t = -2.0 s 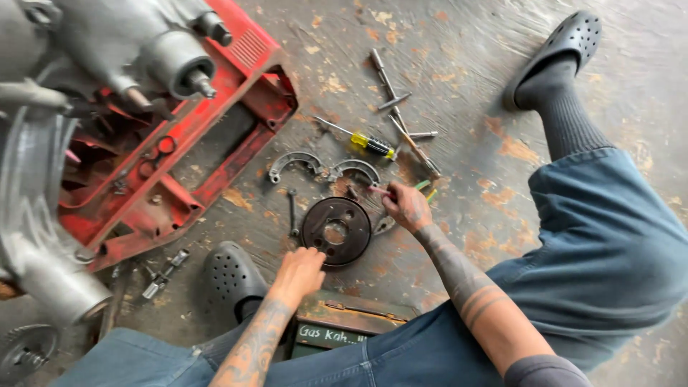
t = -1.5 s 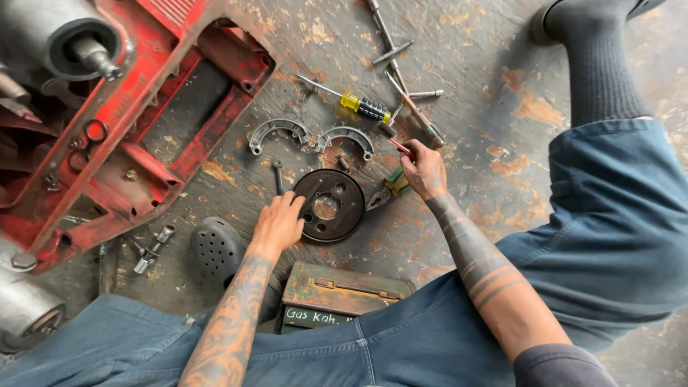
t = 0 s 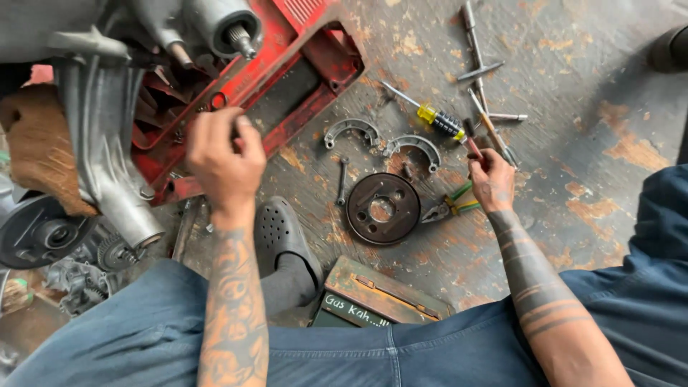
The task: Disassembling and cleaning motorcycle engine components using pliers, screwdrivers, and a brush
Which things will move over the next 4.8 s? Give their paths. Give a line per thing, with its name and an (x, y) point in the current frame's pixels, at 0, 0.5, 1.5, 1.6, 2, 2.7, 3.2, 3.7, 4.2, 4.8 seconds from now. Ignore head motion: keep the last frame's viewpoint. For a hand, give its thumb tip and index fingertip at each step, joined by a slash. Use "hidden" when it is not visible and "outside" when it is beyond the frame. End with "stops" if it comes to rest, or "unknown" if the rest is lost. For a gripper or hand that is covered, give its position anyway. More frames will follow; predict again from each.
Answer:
red-handled toothbrush: (474, 147) (473, 153) (454, 174) (452, 174) (450, 169) (448, 170) (462, 205) (414, 128) (292, 147) (428, 139)
small dark wire spring clip: (234, 131) (200, 135) (200, 127) (200, 126) (200, 123) (197, 137) (228, 143) (252, 150) (124, 161) (320, 141)
left hand: (245, 122)/(243, 110) (210, 140)/(201, 123) (219, 145)/(212, 136) (216, 144)/(207, 134) (217, 138)/(205, 127) (210, 143)/(208, 136) (245, 163)/(246, 149) (260, 181)/(251, 159) (146, 206)/(140, 122) (347, 163)/(341, 115)
right hand: (474, 163)/(470, 158) (471, 171)/(470, 164) (452, 186)/(452, 179) (450, 185)/(451, 178) (448, 181)/(450, 174) (453, 186)/(454, 176) (459, 221)/(463, 209) (402, 124)/(393, 109) (298, 168)/(261, 162) (431, 149)/(401, 143)

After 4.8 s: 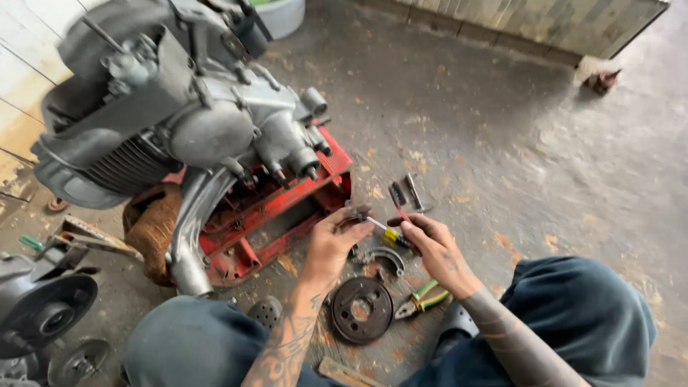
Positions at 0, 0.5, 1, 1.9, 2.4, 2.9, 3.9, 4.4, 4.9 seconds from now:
red-handled toothbrush: (405, 218) (409, 237) (410, 236) (400, 238) (394, 242) (399, 238) stops
small dark wire spring clip: (358, 216) (379, 216) (369, 209) (361, 215) (360, 216) (363, 216) (359, 213) (376, 228) (366, 213)
left hand: (371, 226)/(367, 206) (389, 239)/(386, 229) (380, 234)/(375, 224) (376, 232)/(367, 217) (377, 234)/(368, 219) (380, 234)/(372, 218) (376, 231)/(365, 218) (394, 245)/(386, 236) (384, 230)/(372, 209)
right hand: (407, 221)/(393, 221) (411, 234)/(405, 238) (402, 232)/(399, 235) (399, 240)/(394, 242) (397, 243)/(392, 247) (400, 240)/(397, 240) (396, 246)/(401, 243) stops

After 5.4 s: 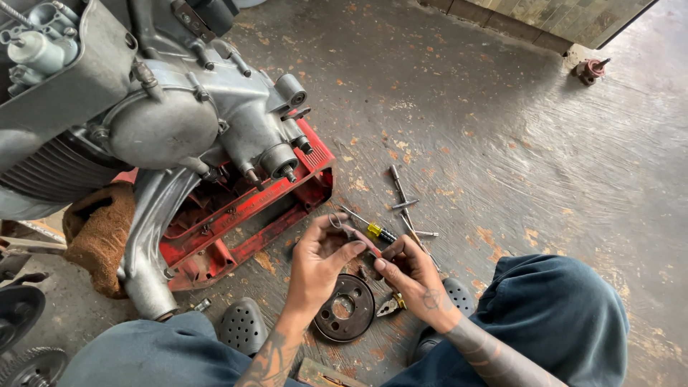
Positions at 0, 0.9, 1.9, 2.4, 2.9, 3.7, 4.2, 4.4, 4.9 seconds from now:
red-handled toothbrush: (380, 255) (388, 255) (389, 255) (399, 243) (387, 256) (396, 244) (388, 257) (394, 247) (390, 252)
small dark wire spring clip: (340, 225) (368, 251) (362, 246) (363, 244) (361, 245) stops
left hand: (363, 252)/(352, 222) (376, 266)/(375, 250) (361, 263)/(380, 252) (359, 261)/(372, 240) (360, 261)/(377, 245) (357, 261)/(378, 248) (358, 263)/(381, 255) (359, 264)/(379, 252) (364, 263)/(378, 248)
right hand: (380, 264)/(386, 262) (383, 262)/(387, 257) (387, 260)/(388, 253) (395, 251)/(397, 246) (388, 259)/(387, 254) (393, 254)/(396, 246) (390, 262)/(389, 255) (392, 256)/(395, 249) (388, 258)/(390, 251)

